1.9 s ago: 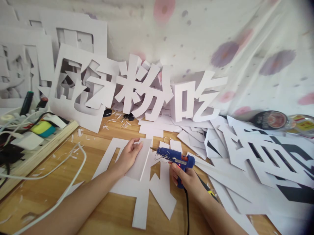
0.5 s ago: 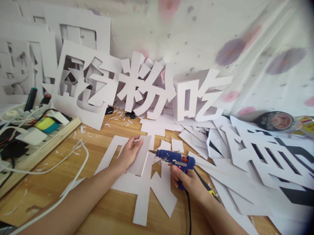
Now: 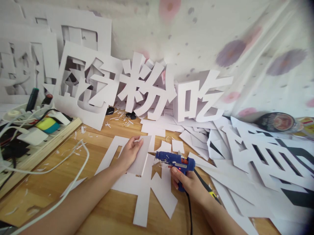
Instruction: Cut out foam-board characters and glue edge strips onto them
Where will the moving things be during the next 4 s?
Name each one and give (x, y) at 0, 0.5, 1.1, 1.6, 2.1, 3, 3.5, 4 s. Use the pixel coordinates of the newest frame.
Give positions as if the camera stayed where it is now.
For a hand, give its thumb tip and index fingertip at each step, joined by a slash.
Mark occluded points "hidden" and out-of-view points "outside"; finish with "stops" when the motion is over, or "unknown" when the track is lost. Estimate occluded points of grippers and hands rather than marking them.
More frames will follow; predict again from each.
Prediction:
blue hot glue gun: (177, 161) (176, 163) (175, 165) (175, 166) (175, 168) (175, 170) stops
right hand: (172, 167)/(174, 175) (171, 169)/(172, 175) (171, 170)/(172, 178) (171, 172)/(173, 180) (171, 174)/(173, 182) unknown

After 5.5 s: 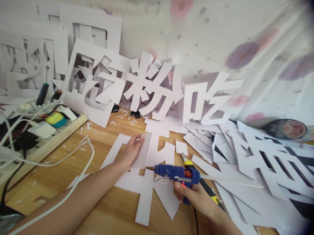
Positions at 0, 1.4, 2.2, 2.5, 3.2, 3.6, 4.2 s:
blue hot glue gun: (179, 174) (219, 151) (213, 149) (211, 148) (213, 152) stops
white foam-board strip: (143, 151) hidden hidden (133, 138) (140, 155) (136, 167) (125, 171)
right hand: (174, 181)/(180, 192) (211, 152)/(208, 159) unknown

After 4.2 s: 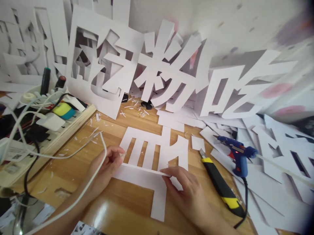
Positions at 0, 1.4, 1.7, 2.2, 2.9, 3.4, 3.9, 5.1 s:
left hand: (122, 157)/(123, 155) (121, 172)/(122, 167) (122, 171)/(122, 166) stops
right hand: (167, 177)/(163, 175) (166, 172)/(162, 174) (165, 172)/(162, 173) (166, 172)/(162, 173) (166, 171)/(162, 174) stops

